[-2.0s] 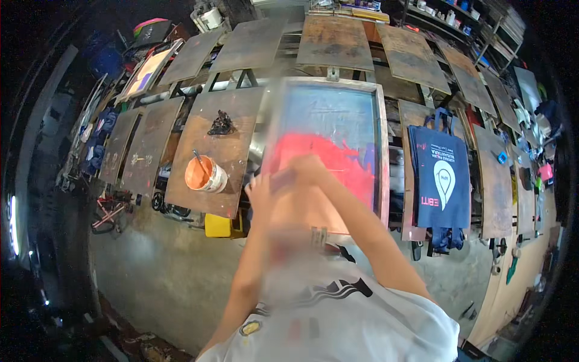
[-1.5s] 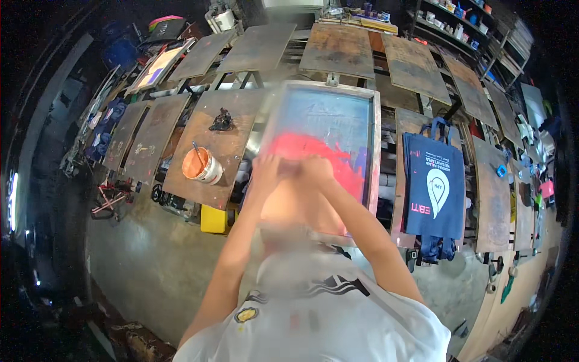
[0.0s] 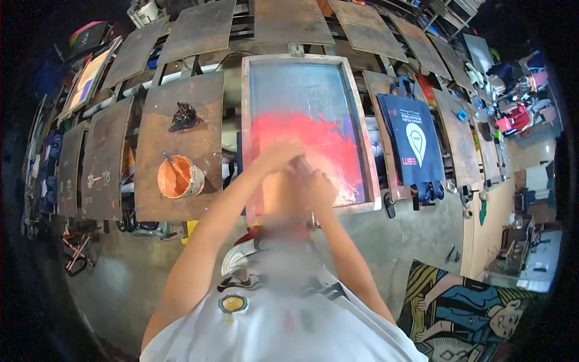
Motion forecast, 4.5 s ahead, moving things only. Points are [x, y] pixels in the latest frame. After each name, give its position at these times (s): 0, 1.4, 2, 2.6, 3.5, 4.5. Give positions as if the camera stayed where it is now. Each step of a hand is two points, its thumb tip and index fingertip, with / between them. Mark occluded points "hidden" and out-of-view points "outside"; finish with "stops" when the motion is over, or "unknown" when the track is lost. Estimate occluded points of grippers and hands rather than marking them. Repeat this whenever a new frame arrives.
metal screen-printing squeegee: [301, 168] [281, 192] [285, 157] [328, 185] [345, 166] [317, 164]
left hand: [291, 173]/[303, 157] [273, 207]/[271, 186] [278, 167]/[273, 148] [326, 196]/[323, 180] [332, 166]/[341, 154] [310, 152]/[313, 151]
right hand: [299, 184]/[316, 178] [293, 200]/[296, 187] [300, 155]/[300, 153] [342, 189]/[340, 177] [355, 182]/[361, 172] [316, 180]/[330, 172]

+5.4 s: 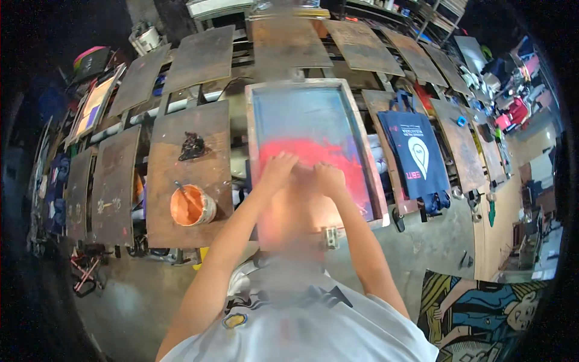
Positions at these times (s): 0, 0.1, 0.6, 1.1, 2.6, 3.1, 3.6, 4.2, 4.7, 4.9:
metal screen-printing squeegee: [304, 174] [294, 175] [305, 176] [288, 183] [282, 203] [312, 212] [283, 210] [294, 193] [291, 218] [293, 185]
left hand: [295, 180]/[298, 162] [286, 187]/[285, 169] [293, 176]/[301, 160] [282, 194]/[278, 176] [280, 214]/[268, 200] [313, 227]/[307, 207] [279, 218]/[270, 202] [284, 201]/[282, 188] [283, 227]/[282, 213] [280, 192]/[280, 182]
right hand: [314, 179]/[320, 169] [305, 184]/[310, 172] [310, 189]/[318, 179] [299, 189]/[301, 176] [298, 200]/[292, 191] [324, 224]/[323, 204] [298, 220]/[298, 202] [309, 191]/[309, 187] [309, 216]/[310, 213] [312, 182]/[310, 179]

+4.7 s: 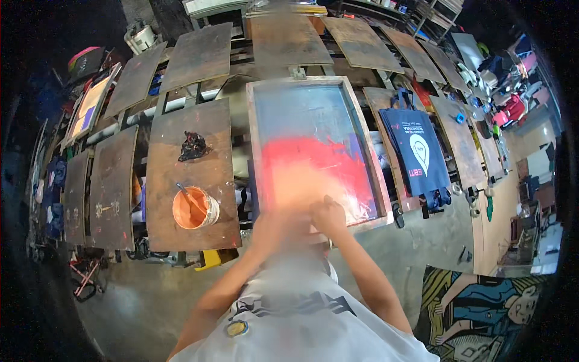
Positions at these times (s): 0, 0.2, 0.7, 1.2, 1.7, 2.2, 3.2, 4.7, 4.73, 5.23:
metal screen-printing squeegee: [297, 217] [298, 184] [299, 228] [294, 179] [307, 225] [305, 224] [302, 227] [309, 200] [312, 197] [350, 193]
left hand: [289, 226]/[288, 213] [286, 192]/[286, 182] [285, 237]/[286, 222] [282, 188]/[281, 175] [292, 237]/[290, 224] [295, 236]/[293, 223] [295, 241]/[296, 226] [301, 208]/[299, 191] [305, 206]/[305, 188] [339, 189]/[352, 178]
right hand: [315, 215]/[316, 212] [317, 181]/[316, 178] [315, 225]/[314, 223] [310, 177]/[310, 172] [323, 220]/[322, 216] [317, 221]/[318, 217] [317, 227]/[316, 221] [324, 206]/[329, 198] [329, 205]/[334, 198] [354, 206]/[364, 201]

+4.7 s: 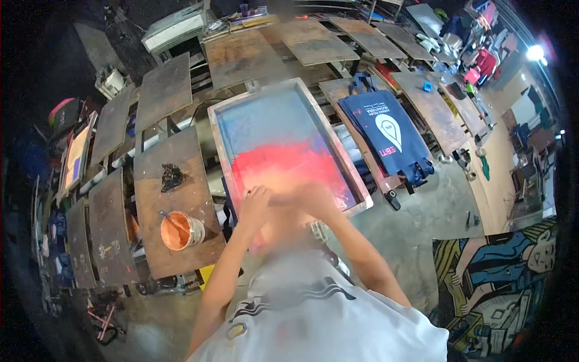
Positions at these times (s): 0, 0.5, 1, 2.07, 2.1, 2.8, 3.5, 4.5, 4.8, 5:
metal screen-printing squeegee: [282, 200] [322, 188] [281, 190] [262, 188] [260, 190] [273, 173] [251, 186] [263, 195] [276, 173] [274, 169]
left hand: [278, 209]/[273, 193] [310, 187]/[319, 172] [268, 191]/[275, 176] [262, 201]/[250, 186] [262, 203]/[249, 188] [261, 176]/[264, 159] [254, 199]/[239, 185] [263, 209]/[251, 198] [270, 183]/[263, 168] [269, 178]/[263, 163]
right hand: [300, 204]/[304, 196] [328, 199]/[337, 192] [301, 196]/[301, 190] [276, 184]/[270, 173] [275, 186]/[268, 175] [282, 182]/[286, 169] [264, 179]/[259, 169] [275, 189]/[266, 180] [289, 173]/[284, 160] [288, 169]/[286, 158]

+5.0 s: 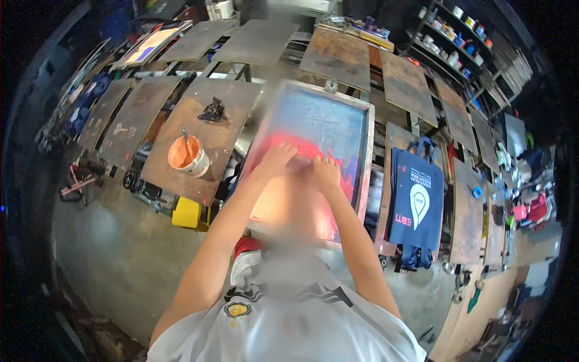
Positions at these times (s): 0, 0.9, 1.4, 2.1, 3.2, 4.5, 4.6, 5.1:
metal screen-printing squeegee: [301, 165] [279, 186] [296, 178] [277, 183] [269, 170] [278, 191] [275, 207] [281, 170]
left hand: [291, 169]/[296, 153] [267, 194]/[276, 175] [282, 176]/[293, 164] [264, 189]/[272, 170] [263, 177]/[265, 158] [259, 198]/[267, 184] [253, 211]/[262, 197] [263, 178]/[268, 165]
right hand: [312, 173]/[317, 163] [285, 201]/[294, 187] [306, 191]/[312, 180] [287, 196]/[293, 185] [283, 180]/[287, 169] [292, 198]/[295, 195] [287, 211]/[290, 207] [294, 178]/[296, 174]

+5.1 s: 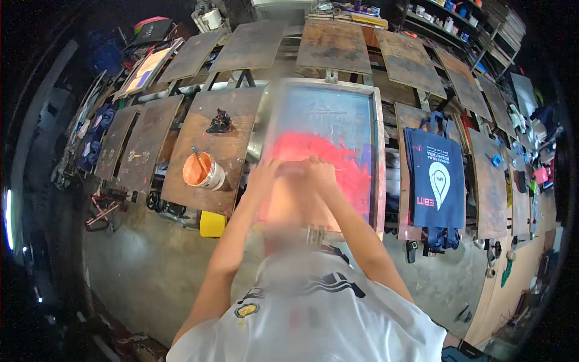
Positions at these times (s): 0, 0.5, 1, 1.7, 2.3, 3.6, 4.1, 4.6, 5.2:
metal screen-printing squeegee: [291, 170] [293, 226] [306, 147] [305, 141] [315, 133] [306, 139] [301, 142] stops
left hand: [275, 181]/[278, 168] [273, 228]/[276, 212] [259, 153]/[255, 135] [273, 139]/[272, 109] [283, 159]/[281, 124] [276, 153]/[261, 105] [270, 141]/[252, 100] [260, 131]/[241, 95] [270, 153]/[251, 106]
right hand: [306, 176]/[307, 171] [307, 221]/[310, 214] [313, 168]/[314, 166] [312, 163]/[314, 162] [320, 158]/[324, 156] [312, 164]/[318, 160] [308, 168]/[314, 158] [305, 173]/[311, 164] [307, 173]/[312, 165]

